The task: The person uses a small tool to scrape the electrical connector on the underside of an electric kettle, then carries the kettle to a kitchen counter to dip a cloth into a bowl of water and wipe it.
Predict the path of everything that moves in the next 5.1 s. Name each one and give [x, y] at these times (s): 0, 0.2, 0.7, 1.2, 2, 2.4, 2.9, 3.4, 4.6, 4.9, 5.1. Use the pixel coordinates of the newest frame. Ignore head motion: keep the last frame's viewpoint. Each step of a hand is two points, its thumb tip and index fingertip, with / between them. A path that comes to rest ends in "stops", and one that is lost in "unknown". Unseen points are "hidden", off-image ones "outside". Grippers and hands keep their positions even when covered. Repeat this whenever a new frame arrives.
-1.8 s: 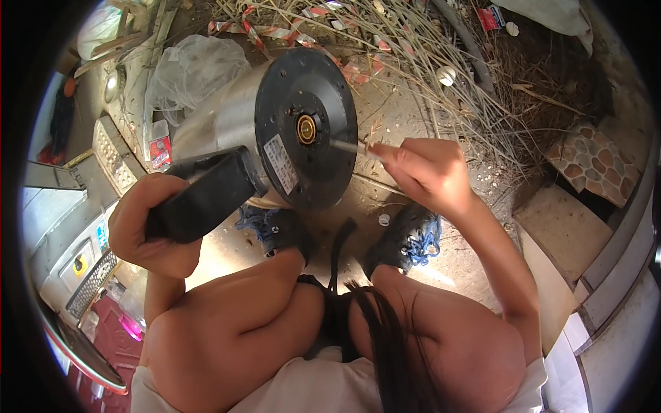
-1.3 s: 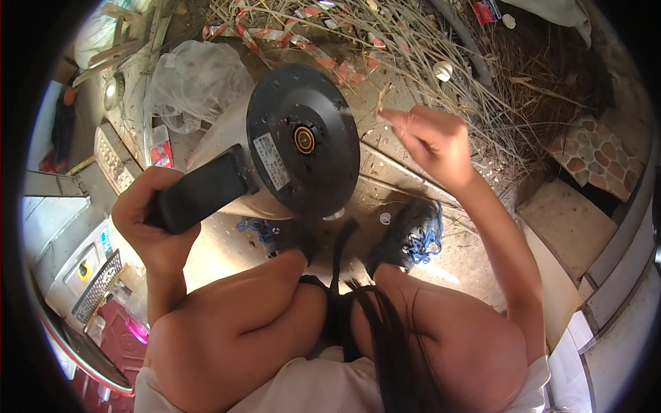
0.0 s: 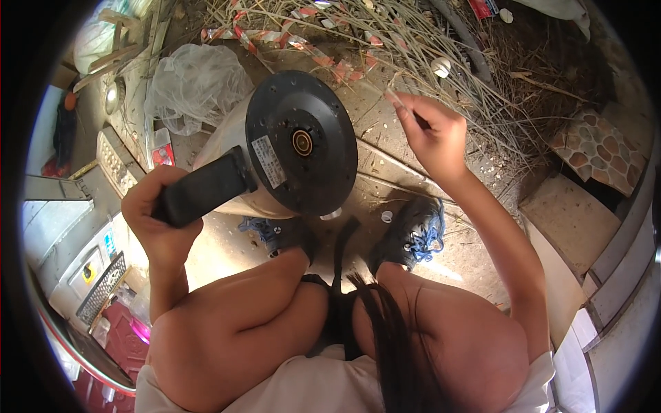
glass and steel electric kettle with black base and handle: [277, 149] [277, 149] [273, 162] [272, 163] [260, 156] [257, 141] [244, 133] [250, 129] [250, 120] [252, 123] [250, 116]
thin bent dry twig: [395, 98] [374, 113] [390, 104] [381, 118] [385, 92] [382, 121] [374, 150] [344, 139] [338, 138] [330, 105] [338, 138]
left hand: [187, 217]/[182, 183] [178, 220]/[174, 185] [178, 225]/[167, 213] [172, 215]/[166, 222] [187, 208]/[169, 202] [173, 206]/[157, 189] [152, 216]/[141, 189] [164, 215]/[145, 185] [164, 201]/[140, 178] [163, 206]/[143, 184] [171, 203]/[158, 187]
right hand: [400, 106]/[392, 92] [388, 126]/[375, 117] [402, 119]/[398, 104] [409, 130]/[395, 119] [438, 93]/[403, 85] [397, 128]/[388, 123] [397, 150]/[387, 145] [398, 156]/[378, 144] [371, 133]/[369, 130] [349, 117]/[363, 117] [351, 141]/[356, 135]

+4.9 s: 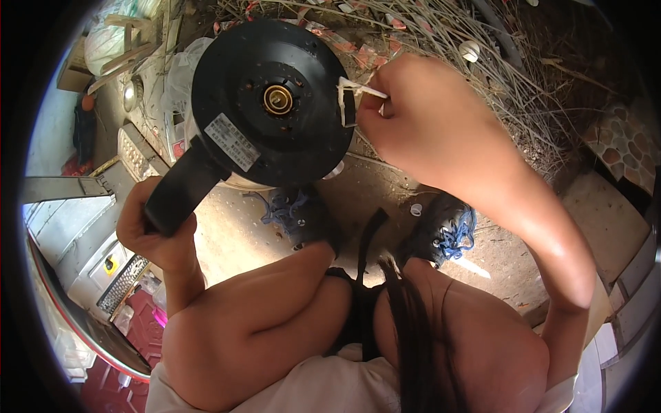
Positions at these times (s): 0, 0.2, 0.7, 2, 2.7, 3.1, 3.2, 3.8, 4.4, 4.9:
glass and steel electric kettle with black base and handle: [266, 114] [264, 106] [284, 118] [269, 139] [277, 153] [279, 161] [281, 163] [269, 172] [289, 153] [297, 152]
thin bent dry twig: [349, 91] [360, 127] [415, 57] [366, 134] [397, 16] [414, 51] [421, 49] [380, 156] [408, 124] [387, 120]
left hand: [175, 203]/[153, 181] [184, 199]/[169, 183] [193, 202]/[173, 177] [206, 220]/[203, 213] [214, 230]/[210, 214] [218, 240]/[202, 225] [222, 242]/[202, 226] [216, 243]/[198, 227] [215, 219]/[200, 213] [200, 205]/[191, 210]
right hand: [371, 103]/[387, 104] [375, 130]/[379, 123] [401, 83]/[403, 68] [379, 76]/[365, 69] [385, 62]/[375, 67] [399, 92]/[391, 86] [404, 97]/[394, 91] [389, 150]/[377, 137] [396, 127]/[395, 115] [381, 124]/[384, 125]

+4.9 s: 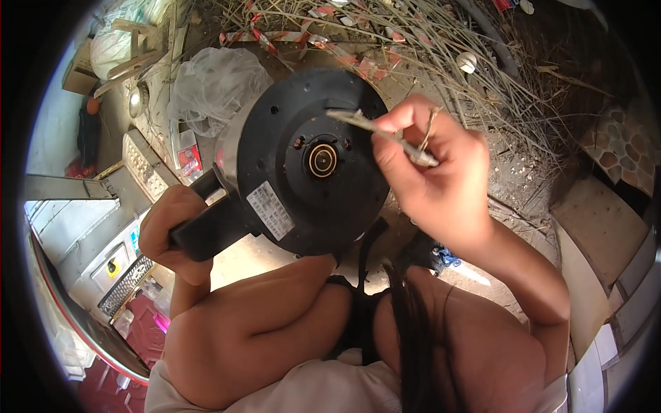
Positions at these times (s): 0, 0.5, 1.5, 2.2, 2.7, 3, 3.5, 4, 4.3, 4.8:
glass and steel electric kettle with black base and handle: [299, 162] [301, 152] [280, 144] [282, 146] [281, 144] [282, 144] [288, 146] [275, 162] [278, 167] [271, 165]
thin bent dry twig: [384, 132] [382, 100] [368, 77] [373, 109] [376, 126] [364, 151] [376, 167] [367, 186] [371, 197] [362, 194]
left hand: [207, 210]/[198, 215] [218, 209]/[200, 196] [230, 199]/[212, 190] [235, 202]/[209, 192] [219, 203]/[196, 188] [215, 202]/[199, 187] [218, 205]/[207, 200] [209, 226]/[196, 228] [188, 234]/[177, 229] [190, 242]/[170, 219]
right hand: [378, 136]/[381, 136] [391, 122]/[389, 123] [371, 120]/[369, 136] [377, 126]/[380, 124] [386, 133]/[390, 123] [386, 131]/[384, 124] [394, 138]/[402, 142] [394, 145]/[402, 156] [403, 151]/[404, 161] [382, 172]/[381, 168]

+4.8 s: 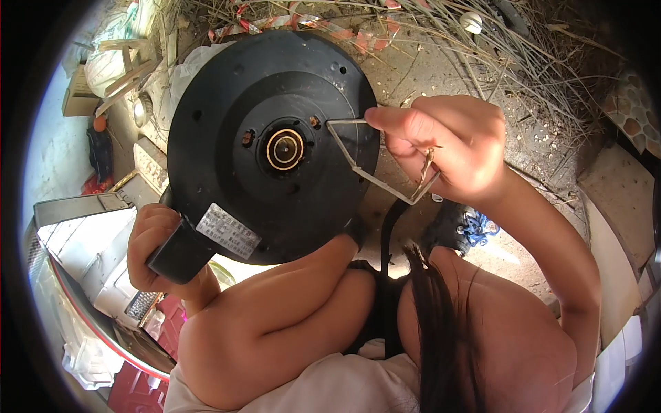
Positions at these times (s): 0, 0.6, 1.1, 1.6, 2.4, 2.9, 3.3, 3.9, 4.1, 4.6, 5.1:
glass and steel electric kettle with black base and handle: [266, 153] [269, 152] [266, 148] [265, 141] [241, 123] [286, 57] [276, 88] [260, 73] [258, 67] [293, 86] [286, 90]
thin bent dry twig: [364, 173] [355, 201] [369, 125] [336, 189] [408, 85] outside [513, 2] [524, 38] [513, 34] [437, 124] [408, 110]
left hand: [191, 243]/[168, 222] [181, 237]/[168, 216] [178, 229]/[166, 215] [182, 221]/[170, 214] [207, 144]/[180, 128] [240, 15]/outside [236, 78]/[231, 47] [283, 75]/[248, 51] [236, 132]/[210, 113] [208, 171]/[178, 153] [204, 168]/[183, 157]
right hand: [384, 146]/[382, 141] [379, 154]/[377, 147] [383, 117]/[371, 110] [365, 139]/[356, 138] [385, 85]/[377, 81] outside [458, 3]/outside [479, 34]/[464, 17] [493, 43]/[484, 32] [440, 108]/[425, 98] [419, 110]/[388, 94]

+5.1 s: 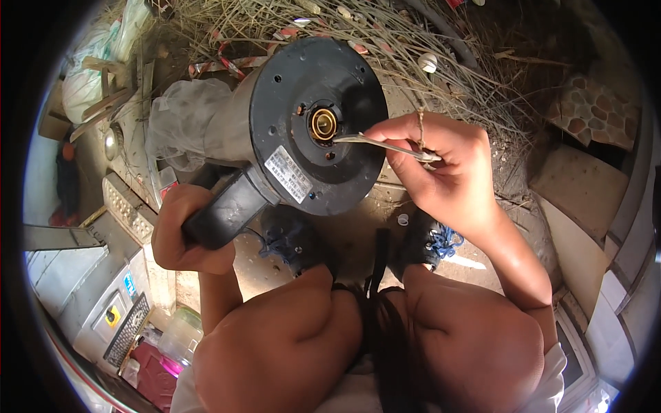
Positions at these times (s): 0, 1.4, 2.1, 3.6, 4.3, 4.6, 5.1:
glass and steel electric kettle with black base and handle: [287, 130] [309, 119] [302, 122] [304, 129] [294, 130] [293, 130] [288, 132]
thin bent dry twig: [393, 148] [391, 148] [384, 167] [389, 165] [394, 138] [387, 134] [375, 136]
left hand: [209, 200]/[190, 187] [231, 181]/[215, 162] [229, 188]/[212, 182] [229, 196]/[217, 188] [228, 195]/[214, 185] [236, 202]/[221, 184] [217, 207]/[207, 186]
right hand: [400, 147]/[379, 136] [392, 120]/[383, 118] [397, 135]/[385, 128] [401, 146]/[383, 133] [407, 143]/[396, 128] [401, 146]/[395, 126] [384, 141]/[391, 133]

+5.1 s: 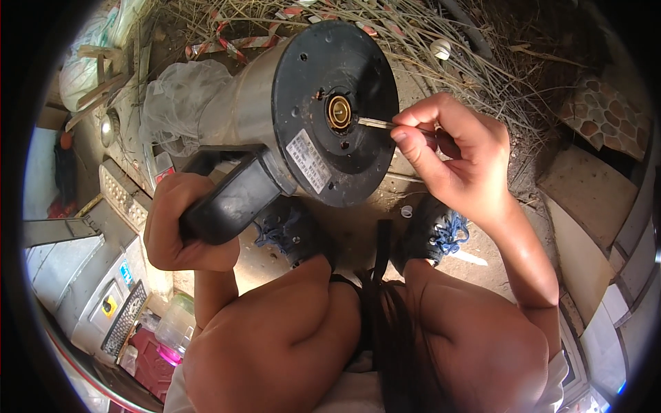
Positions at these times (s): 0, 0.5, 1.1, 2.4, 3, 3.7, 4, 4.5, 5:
glass and steel electric kettle with black base and handle: [283, 118] [277, 108] [281, 98] [289, 100] [284, 100] [278, 111] [278, 114] [273, 119] [236, 129]
thin bent dry twig: [384, 125] [376, 128] [360, 120] [373, 137] [369, 127] [372, 125] [346, 137] [356, 136] hidden
left hand: [201, 205]/[191, 181] [229, 231]/[197, 206] [220, 222]/[194, 181] [215, 210]/[200, 178] [208, 192]/[196, 173] [186, 182]/[176, 175] [187, 178]/[175, 176] [215, 181]/[194, 183] [245, 183]/[241, 179]
right hand: [395, 131]/[403, 122] [389, 132]/[392, 126] [378, 125]/[378, 122] [362, 130]/[371, 134] [363, 133]/[363, 133] [360, 144]/[359, 150] [358, 148]/[364, 145] [374, 137]/[370, 141] [374, 148]/[371, 154]

